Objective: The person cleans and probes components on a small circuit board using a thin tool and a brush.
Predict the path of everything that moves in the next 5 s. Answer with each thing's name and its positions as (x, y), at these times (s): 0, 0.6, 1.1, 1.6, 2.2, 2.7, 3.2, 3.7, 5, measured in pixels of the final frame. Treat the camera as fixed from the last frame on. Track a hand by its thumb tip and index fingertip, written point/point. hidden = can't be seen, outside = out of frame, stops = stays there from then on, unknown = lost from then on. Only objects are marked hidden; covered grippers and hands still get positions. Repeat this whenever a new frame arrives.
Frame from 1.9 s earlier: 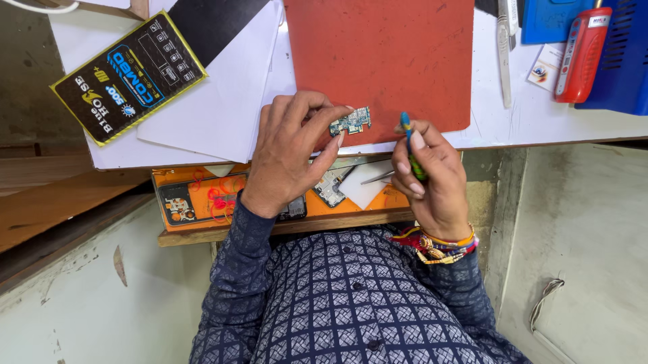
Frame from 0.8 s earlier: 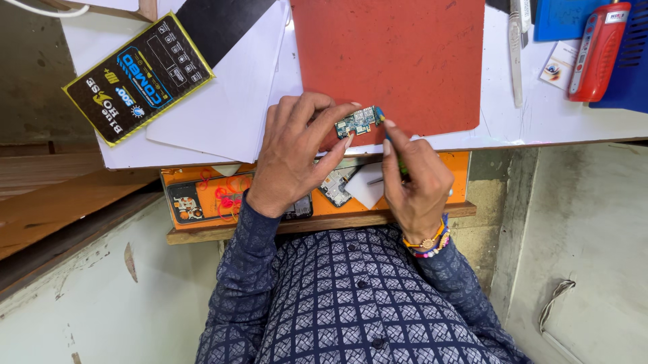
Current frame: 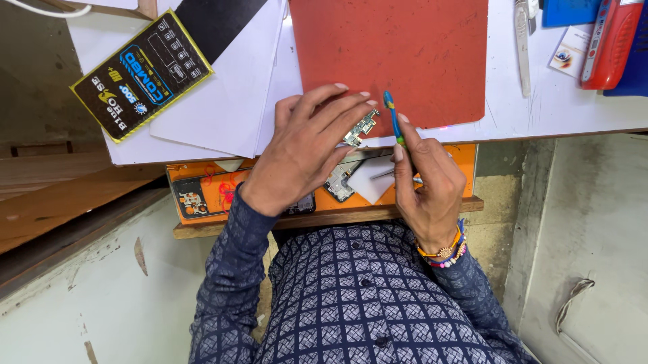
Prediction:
small green circuit board: (361, 127) (356, 112) (353, 114) (351, 114) (349, 115) (347, 111) (353, 115) stops
blue and green toothbrush: (400, 140) (382, 133) (368, 130) (359, 122) (359, 129) (352, 124) (360, 129) (360, 126) (375, 148)
left hand: (351, 152)/(371, 102) (368, 146)/(348, 71) (352, 144)/(342, 95) (351, 142)/(334, 99) (351, 144)/(331, 102) (349, 142)/(329, 100) (354, 144)/(334, 102) (353, 141)/(335, 99) (355, 152)/(353, 126)
right hand: (399, 146)/(403, 111) (383, 144)/(385, 112) (366, 143)/(369, 104) (364, 145)/(357, 109) (368, 157)/(356, 120) (363, 153)/(349, 114) (369, 159)/(358, 120) (372, 157)/(359, 113) (379, 148)/(372, 137)

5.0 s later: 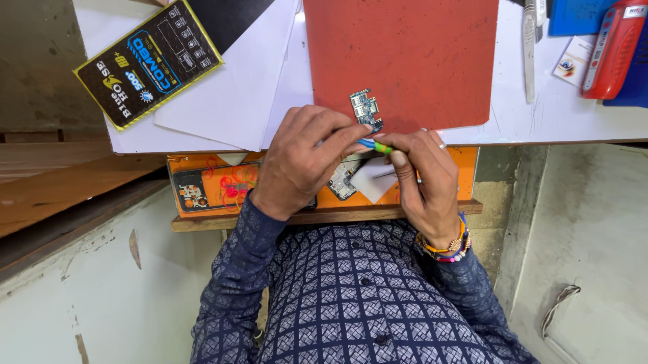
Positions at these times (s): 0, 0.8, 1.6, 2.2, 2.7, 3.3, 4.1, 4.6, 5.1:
blue and green toothbrush: (385, 149) (404, 152) (377, 126) (370, 125) (372, 133) (368, 126) (372, 132) (373, 126) (372, 123)
left hand: (365, 151)/(364, 126) (375, 154)/(375, 135) (366, 143)/(347, 94) (363, 144)/(348, 96) (361, 143)/(349, 98) (361, 144)/(349, 80) (359, 143)/(358, 86) (359, 141)/(362, 87) (361, 144)/(362, 92)
right hand: (389, 149)/(383, 137) (395, 146)/(404, 148) (380, 144)/(376, 112) (376, 148)/(374, 118) (380, 159)/(372, 127) (376, 148)/(370, 117) (376, 156)/(375, 130) (376, 148)/(377, 125) (376, 146)/(375, 124)

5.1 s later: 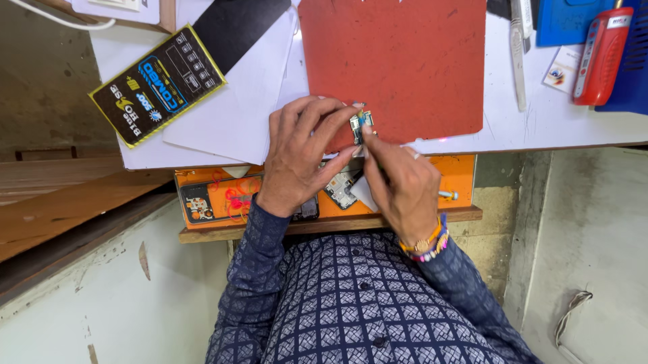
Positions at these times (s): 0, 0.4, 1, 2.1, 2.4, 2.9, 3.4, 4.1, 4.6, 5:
right hand: (371, 155)/(369, 134) (370, 160)/(368, 135) (370, 156)/(365, 131) (370, 157)/(364, 133) (372, 152)/(367, 131) (364, 168)/(360, 139) (368, 152)/(362, 122) (369, 157)/(365, 124) stops

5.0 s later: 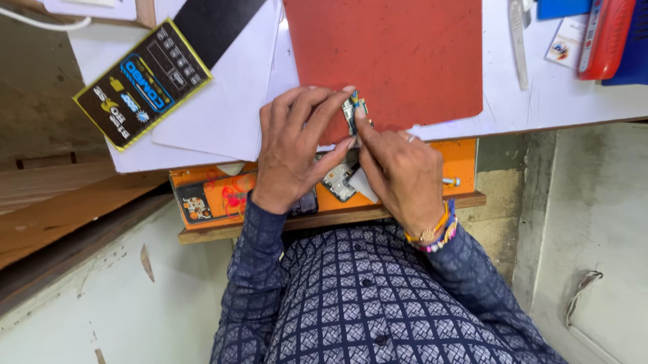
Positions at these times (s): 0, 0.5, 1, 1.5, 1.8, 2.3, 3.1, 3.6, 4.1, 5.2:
small green circuit board: (355, 113) (370, 106) (364, 105) (364, 106) (350, 114) (339, 122) (354, 112) stops
blue and green toothbrush: (360, 119) (374, 126) (366, 116) (367, 123) (358, 127) (350, 139) (362, 135) (359, 126) stops
left hand: (350, 144)/(348, 89) (361, 136)/(362, 82) (356, 137)/(355, 82) (355, 136)/(351, 79) (347, 147)/(340, 93) (337, 150)/(327, 94) (347, 141)/(343, 85) (345, 140)/(345, 85) (346, 142)/(344, 79) (348, 141)/(344, 75)
right hand: (363, 147)/(358, 111) (377, 162)/(376, 119) (372, 150)/(367, 109) (374, 160)/(368, 122) (362, 155)/(358, 125) (353, 170)/(347, 137) (372, 169)/(360, 130) (366, 158)/(357, 119) stops

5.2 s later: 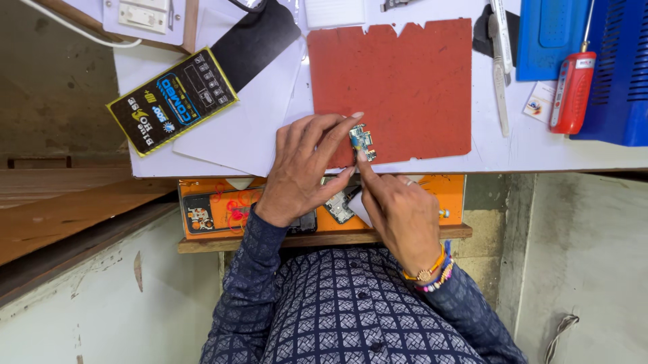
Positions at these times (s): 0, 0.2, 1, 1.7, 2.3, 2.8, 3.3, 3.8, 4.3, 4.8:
blue and green toothbrush: (361, 159) (363, 148) (364, 152) (368, 142) (370, 147) (373, 154) (370, 157) (367, 164) (369, 156) (372, 149)
right hand: (365, 189)/(359, 152) (364, 176)/(361, 140) (365, 179)/(362, 144) (369, 173)/(368, 140) (372, 177)/(369, 143) (375, 184)/(372, 150) (371, 189)/(370, 151) (363, 197)/(366, 155) (366, 194)/(370, 151) (374, 186)/(373, 146)

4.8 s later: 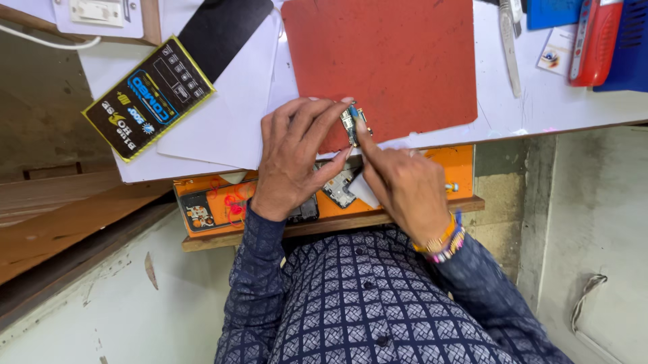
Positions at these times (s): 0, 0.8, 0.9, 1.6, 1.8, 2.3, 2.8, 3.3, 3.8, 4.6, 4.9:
blue and green toothbrush: (360, 128) (358, 150) (361, 152) (360, 150) (358, 132) (356, 145) (357, 138) (356, 140) stops
left hand: (347, 155)/(345, 101) (342, 156)/(340, 103) (345, 157)/(341, 107) (344, 157)/(340, 105) (344, 157)/(340, 105) (344, 157)/(340, 105) (344, 156)/(343, 109) (345, 154)/(348, 116) (346, 157)/(351, 122) (344, 156)/(347, 115) (345, 156)/(348, 115)
right hand: (366, 167)/(360, 125) (365, 184)/(353, 144) (369, 183)/(358, 148) (366, 184)/(357, 145) (362, 161)/(354, 127) (365, 179)/(354, 141) (367, 170)/(354, 134) (366, 175)/(353, 135) stops

